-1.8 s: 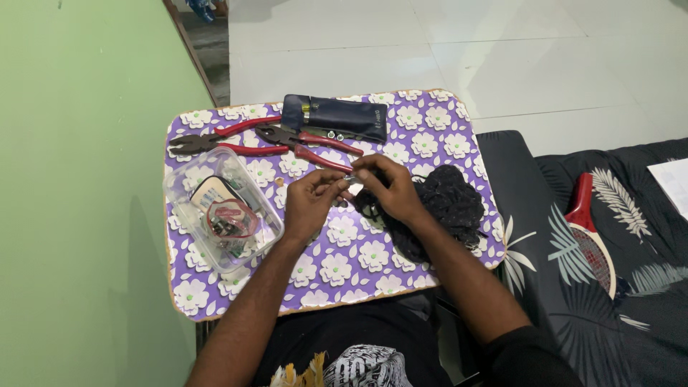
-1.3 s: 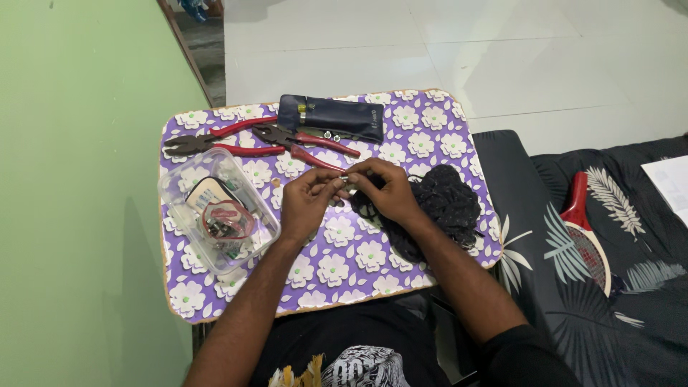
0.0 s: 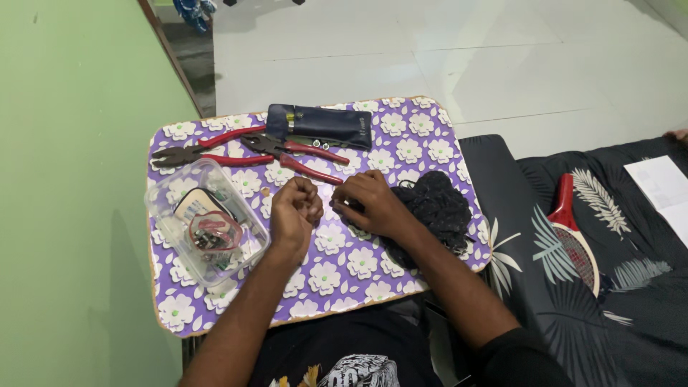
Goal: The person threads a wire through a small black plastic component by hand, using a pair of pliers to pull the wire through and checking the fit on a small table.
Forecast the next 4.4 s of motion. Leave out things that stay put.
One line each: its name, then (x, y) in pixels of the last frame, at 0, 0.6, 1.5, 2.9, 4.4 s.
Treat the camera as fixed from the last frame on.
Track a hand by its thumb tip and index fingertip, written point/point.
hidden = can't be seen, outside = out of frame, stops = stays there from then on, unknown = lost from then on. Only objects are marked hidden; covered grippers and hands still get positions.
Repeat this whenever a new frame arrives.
small wad of black thread: (354, 207) (358, 211) (346, 208) (354, 187) (340, 205)
left hand: (302, 192)/(308, 190) (338, 198)/(336, 193) (334, 201)/(339, 191) (334, 190)/(331, 193) (330, 202)/(340, 198)
right hand: (337, 209)/(338, 201) (345, 192)/(343, 187) (349, 209)/(342, 188) (376, 178)/(378, 172) (349, 213)/(338, 191)

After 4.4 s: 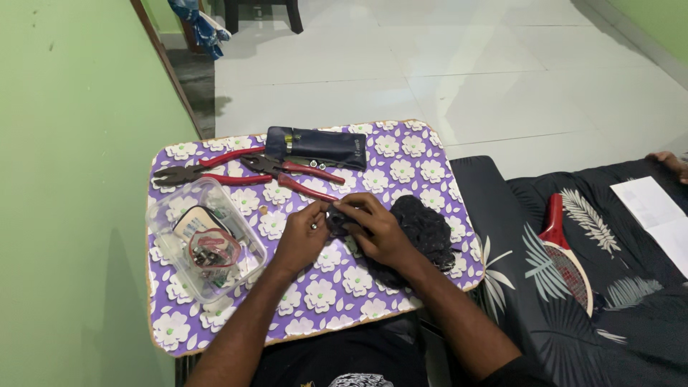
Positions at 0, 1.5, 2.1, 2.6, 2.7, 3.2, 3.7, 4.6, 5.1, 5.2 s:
small wad of black thread: (338, 220) (339, 227) (362, 207) (342, 228) (342, 226) (339, 223) (350, 214) (336, 219) stops
right hand: (347, 228)/(336, 206) (349, 220)/(348, 209) (369, 203)/(367, 185) (350, 219)/(341, 209) (351, 219)/(348, 207) (348, 220)/(345, 204) (359, 208)/(361, 193) (354, 221)/(344, 206) stops

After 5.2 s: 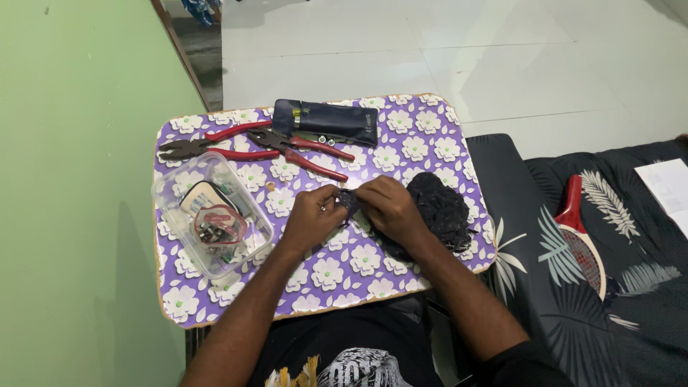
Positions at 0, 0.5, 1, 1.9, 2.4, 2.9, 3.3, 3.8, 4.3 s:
right hand: (363, 203)/(357, 191) (360, 207)/(358, 195) (363, 206)/(358, 192) (373, 203)/(357, 187) (379, 197)/(357, 168) (361, 202)/(357, 188) (364, 202)/(359, 190) (368, 199)/(363, 186) (369, 199)/(356, 186)

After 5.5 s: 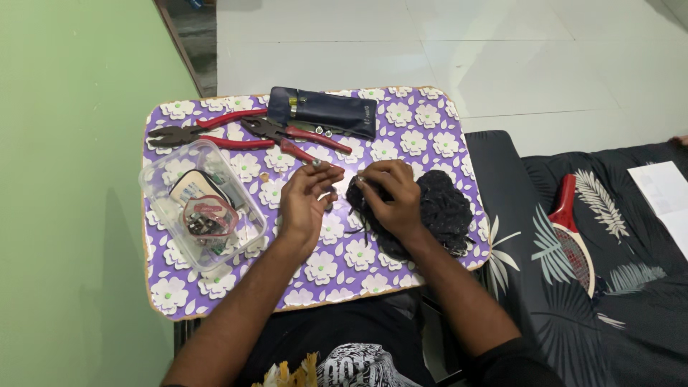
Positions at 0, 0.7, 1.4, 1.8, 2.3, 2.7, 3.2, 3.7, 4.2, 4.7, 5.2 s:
small silver bolt: (359, 178) (353, 180) (340, 187) hidden hidden hidden hidden hidden (347, 187) (349, 182) (354, 185)
small wad of black thread: (358, 198) (360, 202) (362, 194) (342, 193) (352, 196) (356, 187) (354, 196) (350, 195) (360, 184) (355, 192) (369, 185)
left hand: (310, 172)/(327, 171) (348, 188)/(351, 180) (336, 181)/(335, 182) (336, 187)/(341, 182) (345, 186)/(345, 191) (343, 187)/(341, 183) (344, 193)/(345, 185) (343, 188)/(345, 190) (341, 179)/(340, 179) (345, 185)/(343, 184) (348, 189)/(346, 188)
right hand: (359, 183)/(363, 176) (359, 185)/(360, 175) (368, 190)/(365, 179) (353, 203)/(347, 180) (358, 193)/(359, 184) (366, 190)/(358, 182) (360, 194)/(351, 180) (359, 196)/(355, 181) (368, 185)/(362, 165) (365, 190)/(360, 176) (373, 181)/(364, 166)

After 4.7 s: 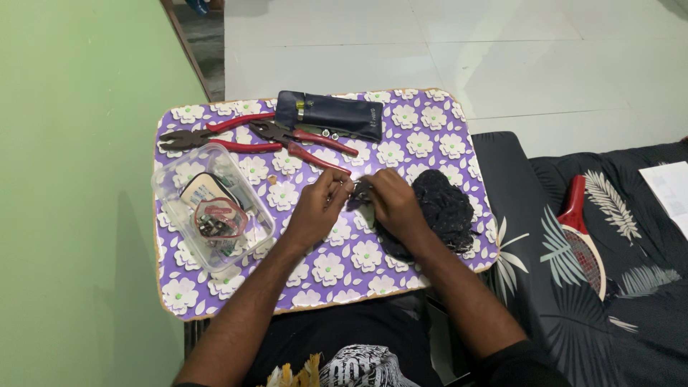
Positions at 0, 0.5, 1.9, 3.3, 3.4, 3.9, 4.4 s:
small silver bolt: (355, 183) (360, 186) (356, 186) (346, 191) (345, 191) (332, 171) (343, 175)
small silver nut: hidden hidden hidden hidden hidden (337, 195) (360, 182)
small wad of black thread: (360, 192) (374, 186) (369, 195) (355, 195) (354, 196) (370, 185) (360, 176)
left hand: (351, 185)/(349, 185) (353, 190)/(352, 189) (354, 195)/(353, 188) (349, 199)/(351, 190) (350, 199)/(351, 190) (322, 173)/(342, 174) (336, 177)/(345, 177)
right hand: (370, 191)/(365, 177) (378, 181)/(369, 167) (370, 192)/(368, 180) (368, 200)/(362, 192) (367, 200)/(361, 193) (359, 200)/(358, 186) (359, 193)/(362, 183)

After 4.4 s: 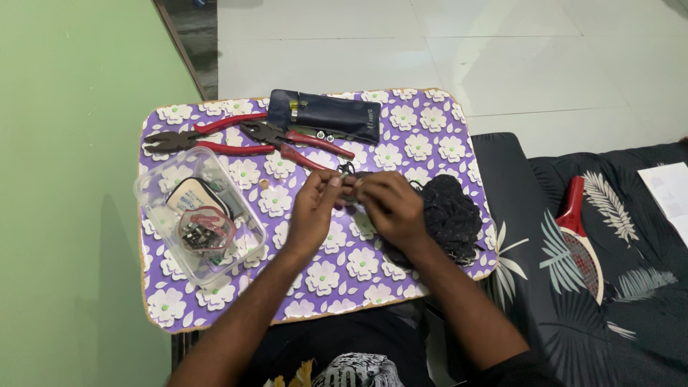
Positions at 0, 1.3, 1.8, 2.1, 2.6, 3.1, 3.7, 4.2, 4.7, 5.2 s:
small silver bolt: (341, 177) (353, 190) (353, 191) (354, 189) (353, 193) (352, 190) (353, 192) stops
left hand: (333, 179)/(343, 179) (349, 196)/(352, 187) (348, 198)/(351, 190) (348, 197)/(350, 188) (350, 200)/(351, 190) (346, 198)/(349, 187) (347, 200)/(350, 189) (348, 201)/(351, 190) (349, 205)/(352, 195) (351, 206)/(353, 198)
right hand: (357, 196)/(360, 186) (363, 195)/(361, 182) (364, 197)/(362, 185) (362, 198)/(363, 180) (363, 198)/(362, 186) (388, 188)/(368, 182) (386, 185)/(367, 185) (366, 200)/(363, 183) stops

